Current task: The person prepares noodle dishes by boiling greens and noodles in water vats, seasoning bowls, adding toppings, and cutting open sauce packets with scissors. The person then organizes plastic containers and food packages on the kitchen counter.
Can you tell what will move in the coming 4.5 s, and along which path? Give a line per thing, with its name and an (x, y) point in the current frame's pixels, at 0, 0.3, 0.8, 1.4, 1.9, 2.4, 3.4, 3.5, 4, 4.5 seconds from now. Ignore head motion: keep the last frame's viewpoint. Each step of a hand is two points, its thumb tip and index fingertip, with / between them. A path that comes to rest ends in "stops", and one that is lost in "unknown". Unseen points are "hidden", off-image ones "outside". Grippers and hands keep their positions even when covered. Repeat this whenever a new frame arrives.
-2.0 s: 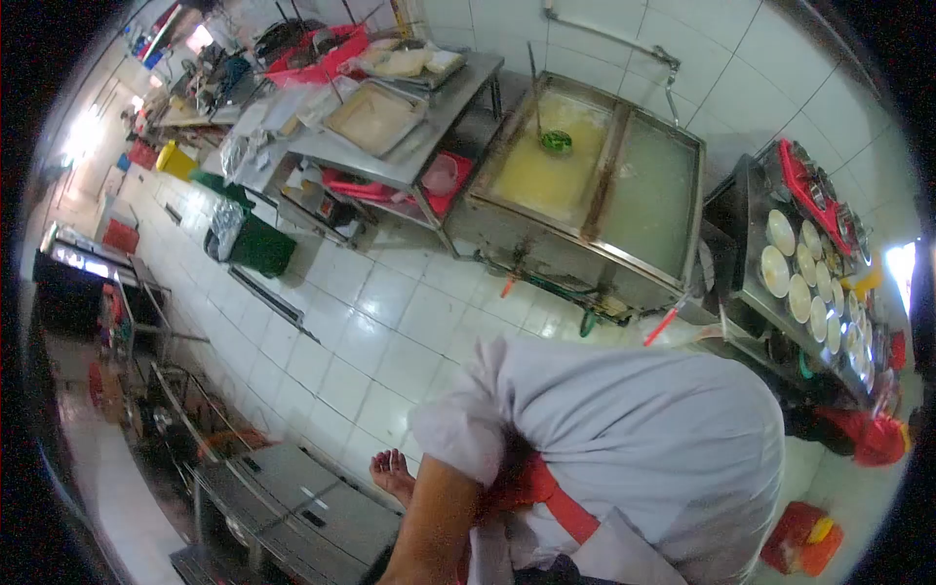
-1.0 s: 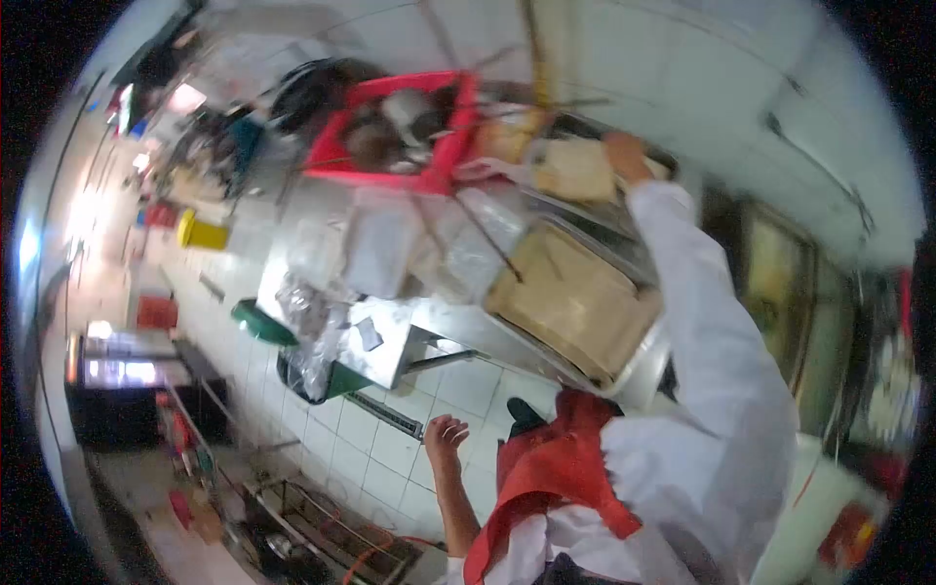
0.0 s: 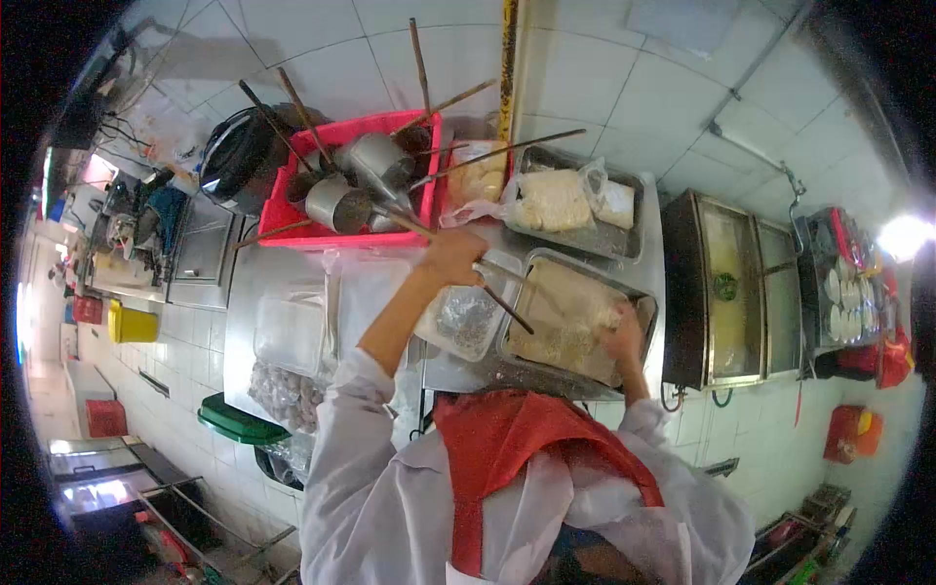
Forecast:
wooden-handled mesh noodle strainer: (380, 164) (283, 182) (294, 221) (299, 251) (562, 307) (576, 323) (546, 329) stops
portion of yellow noodles: (605, 319) (600, 339) (612, 318) (604, 325) (625, 319) (620, 327) (613, 335) (602, 335) (576, 331) (544, 326)
left hand: (477, 269)/(480, 248) (329, 171)/(319, 166) (217, 207)/(199, 216) (113, 322)/(167, 321) (569, 270)/(566, 313) (582, 350)/(568, 317) (633, 344)/(629, 330) (606, 339)/(601, 322) (567, 382)/(575, 366) (358, 343)/(348, 352)
right hand: (603, 322)/(617, 303) (595, 337)/(609, 329) (604, 320)/(617, 308) (615, 331)/(621, 322) (620, 327)/(652, 307) (637, 334)/(641, 313) (601, 346)/(612, 325) (598, 349)/(605, 329) (570, 340)/(578, 316) (575, 370)/(582, 363)

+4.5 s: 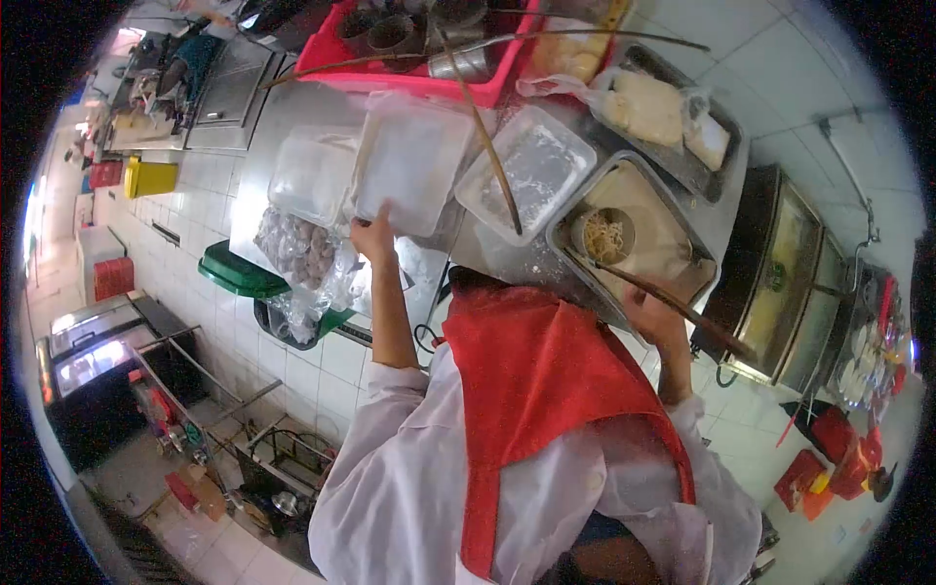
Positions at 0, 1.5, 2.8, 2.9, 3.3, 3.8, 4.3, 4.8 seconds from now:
long-handled perforated metal strainer: (780, 275) (780, 275) (780, 275) (780, 275) (780, 275) (780, 275) (780, 275) (783, 309)
wooden-handled mesh noodle strainer: (605, 238) (605, 238) (617, 232) (616, 239) (776, 378) (777, 379) (754, 345) (754, 345)
portion of yellow noodles: (605, 237) (605, 237) (624, 240) (625, 241) (779, 387) (781, 385) (758, 348) (758, 348)
translucent plastic container lid: (409, 168) (352, 165) (416, 177) (416, 177) (416, 177) hidden hidden hidden
chopped leafy greens: (778, 275) (778, 275) (778, 275) (778, 275) (778, 275) (782, 288) (785, 301) (789, 315)
left hand: (387, 198)/(373, 205) (311, 199)/(309, 193) (646, 322)/(677, 293) (658, 328)/(681, 314) (800, 458)/(805, 458) (814, 410)/(816, 408) (810, 356)/(811, 345) (848, 348)/(854, 342)
right hand: (625, 295)/(633, 290) (426, 142)/(429, 128) (636, 256)/(644, 246) (633, 299)/(634, 286) (722, 425)/(723, 414) (720, 463)/(718, 457) (771, 450)/(769, 445) (787, 444)/(785, 438)

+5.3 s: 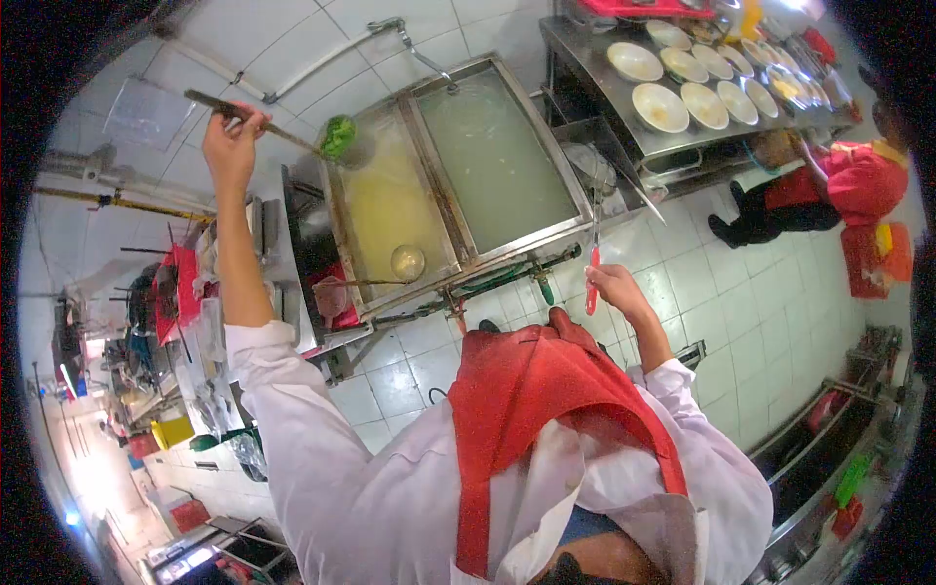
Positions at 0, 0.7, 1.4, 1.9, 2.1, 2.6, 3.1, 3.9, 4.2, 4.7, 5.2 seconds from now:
long-handled perforated metal strainer: (335, 142) (350, 158) (353, 177) (365, 136) (359, 126) (362, 176) (482, 168) outside outside outside outside
chopped leafy greens: (338, 136) (349, 158) (336, 179) (349, 139) (348, 126) (363, 166) (538, 153) outside outside stops
left hand: (256, 111)/(248, 103) (288, 151)/(282, 148) (319, 206)/(311, 199) (274, 325)/(265, 319) (333, 391)/(329, 389) (470, 436)/(461, 437) (602, 416)/(590, 416) (747, 82)/(745, 79) (755, 39)/(753, 41) (742, 12)/(743, 16) outside
right hand: (589, 267)/(591, 286) (561, 288)/(570, 299) (326, 183)/(319, 202) (348, 178)/(351, 182) (386, 170)/(392, 177) (416, 185)/(427, 192) (634, 155)/(628, 163) (765, 21)/(764, 23) (747, 32)/(746, 26) (749, 20)/(747, 16) outside

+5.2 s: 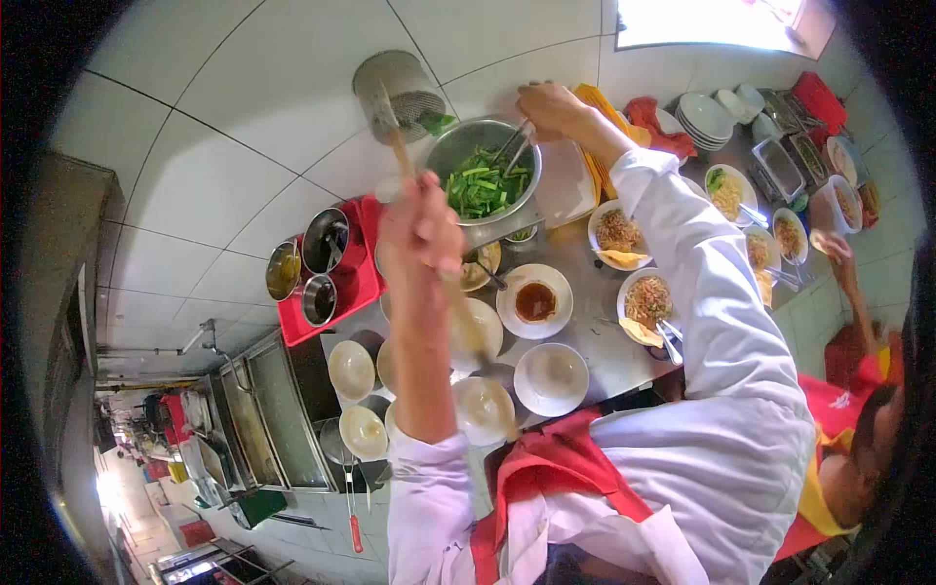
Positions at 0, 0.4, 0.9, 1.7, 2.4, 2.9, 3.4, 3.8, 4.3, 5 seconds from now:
long-handled perforated metal strainer: (396, 99) (425, 88) (466, 115) (465, 111) (402, 136) (263, 231) (243, 500) (258, 566) outside (227, 562)
metal tongs: (513, 145) (531, 146) (504, 154) (501, 164) (505, 175) hidden hidden hidden hidden hidden
left hand: (405, 183)/(433, 178) (392, 148)/(412, 148) (476, 183)/(503, 197) (492, 191)/(512, 209) (296, 64)/(304, 65) (244, 312)/(226, 288) unknown
right hand: (533, 133)/(530, 115) (572, 155)/(594, 157) (541, 179)/(549, 184) (529, 175)/(546, 180) (528, 177)/(547, 174) (528, 194)/(532, 195) unknown

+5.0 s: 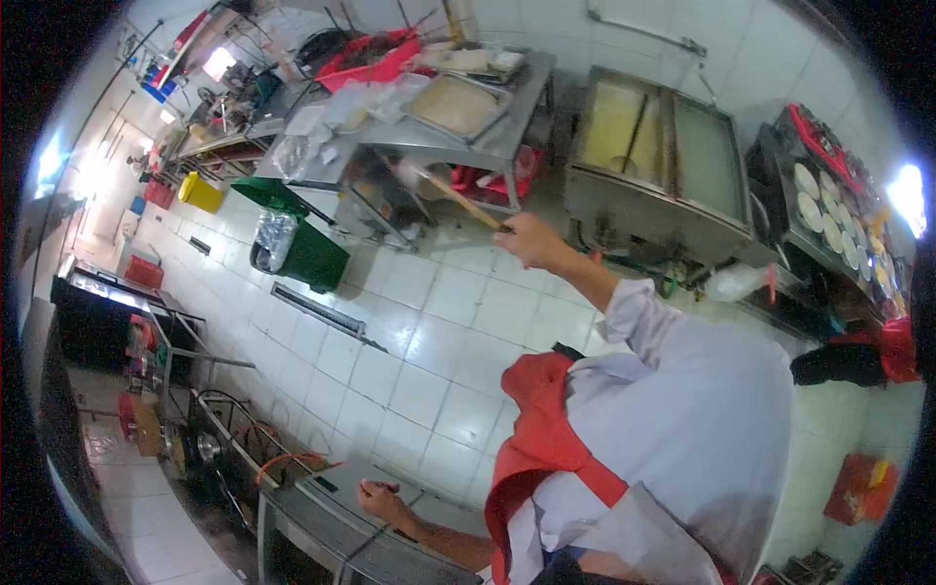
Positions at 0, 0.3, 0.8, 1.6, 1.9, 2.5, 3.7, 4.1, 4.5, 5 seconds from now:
long-handled perforated metal strainer: (418, 174) (359, 153) (305, 89) hidden hidden hidden hidden hidden hidden hidden
long metal cooking fork: hidden hidden hidden hidden hidden (786, 250) (645, 152) (655, 161) stops
left hand: (362, 478)/(378, 482) (349, 407)/(355, 411) (295, 334)/(295, 337) (328, 194)/(321, 201) (444, 158)/(441, 164) (638, 136)/(642, 132) (617, 160)/(627, 156) stops
right hand: (490, 234)/(500, 238) (405, 202)/(416, 206) (329, 121)/(337, 123) (462, 159)/(466, 161) (662, 217)/(668, 223) (791, 249)/(788, 258) (649, 153)/(651, 157) (662, 160)/(660, 167) (656, 162)/(654, 169) (655, 163)/(652, 168)

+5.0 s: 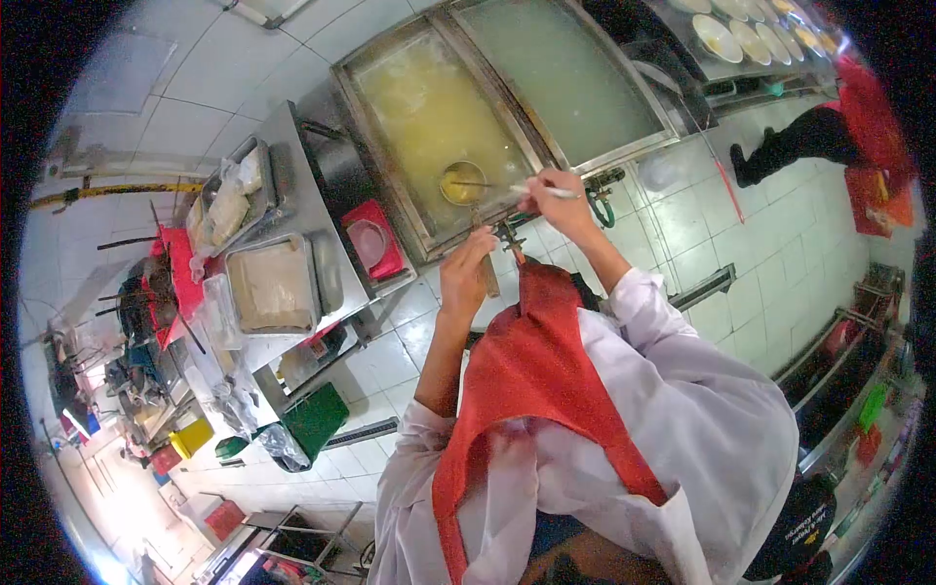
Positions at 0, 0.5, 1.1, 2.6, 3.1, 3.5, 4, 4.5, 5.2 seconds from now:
long metal cooking fork: (519, 189) (507, 196) (512, 187) (500, 212) (506, 212) (512, 201) (510, 196) (541, 195) (546, 199)
left hand: (485, 252)/(492, 240) (480, 251)/(489, 236) (486, 250)/(492, 238) (479, 241)/(487, 237) (482, 243)/(490, 233) (482, 238)/(489, 236) (467, 217)/(465, 207) (503, 245)/(508, 248) (516, 249)/(519, 252)
right hand: (526, 184)/(527, 193) (513, 190)/(520, 192) (520, 180)/(527, 187) (502, 210)/(510, 212) (511, 203)/(517, 205) (515, 198)/(517, 202) (521, 181)/(524, 190) (558, 188)/(564, 200) (551, 195)/(556, 201)

